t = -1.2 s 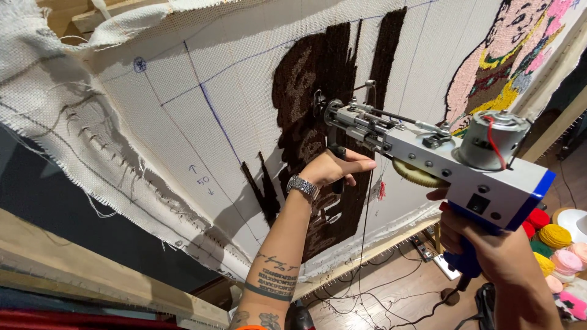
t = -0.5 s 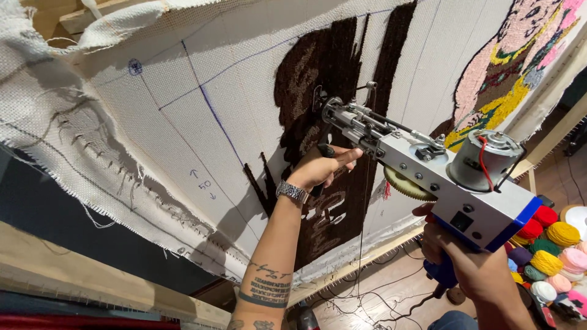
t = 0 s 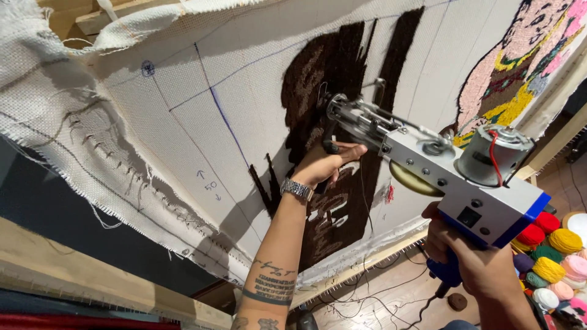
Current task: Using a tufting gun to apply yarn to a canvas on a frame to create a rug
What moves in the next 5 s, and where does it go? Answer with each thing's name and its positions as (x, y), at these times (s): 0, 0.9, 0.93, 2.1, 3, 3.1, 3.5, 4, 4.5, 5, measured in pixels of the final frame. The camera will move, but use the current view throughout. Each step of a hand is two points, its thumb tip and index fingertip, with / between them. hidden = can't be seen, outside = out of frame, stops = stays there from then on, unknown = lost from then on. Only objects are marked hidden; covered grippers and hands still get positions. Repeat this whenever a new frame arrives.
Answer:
silver and blue tufting gun: (444, 174) (531, 200) (531, 200) (496, 184) (445, 182) (445, 180) (447, 171) (499, 189) (537, 203) (548, 203)
left hand: (359, 151)/(367, 150) (412, 181)/(420, 185) (412, 182)/(420, 186) (395, 183)/(398, 185) (378, 159)/(376, 162) (375, 158)/(371, 158) (371, 150)/(376, 151) (395, 167)/(396, 173) (413, 176)/(421, 179) (419, 194)/(416, 196)
right hand: (437, 223)/(428, 216) (528, 265)/(515, 242) (528, 265)/(515, 242) (495, 244)/(471, 220) (445, 222)/(434, 213) (445, 222)/(435, 216) (439, 215)/(436, 212) (490, 245)/(498, 247) (528, 267)/(518, 249) (539, 267)/(516, 246)

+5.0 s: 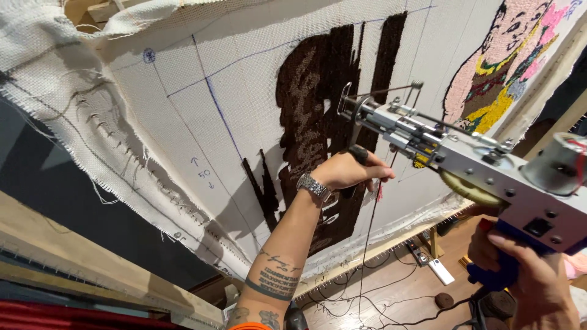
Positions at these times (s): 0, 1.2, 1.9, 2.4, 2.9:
silver and blue tufting gun: (500, 179) (458, 175) (436, 175) (409, 171) (412, 171)
left hand: (392, 174)/(391, 178) (374, 180)/(371, 182) (365, 179)/(364, 182) (345, 148)/(349, 161) (342, 149)/(350, 154)
right hand: (491, 235)/(475, 219) (456, 225)/(444, 214) (429, 216)/(422, 205) (401, 210)/(392, 197) (406, 213)/(401, 208)

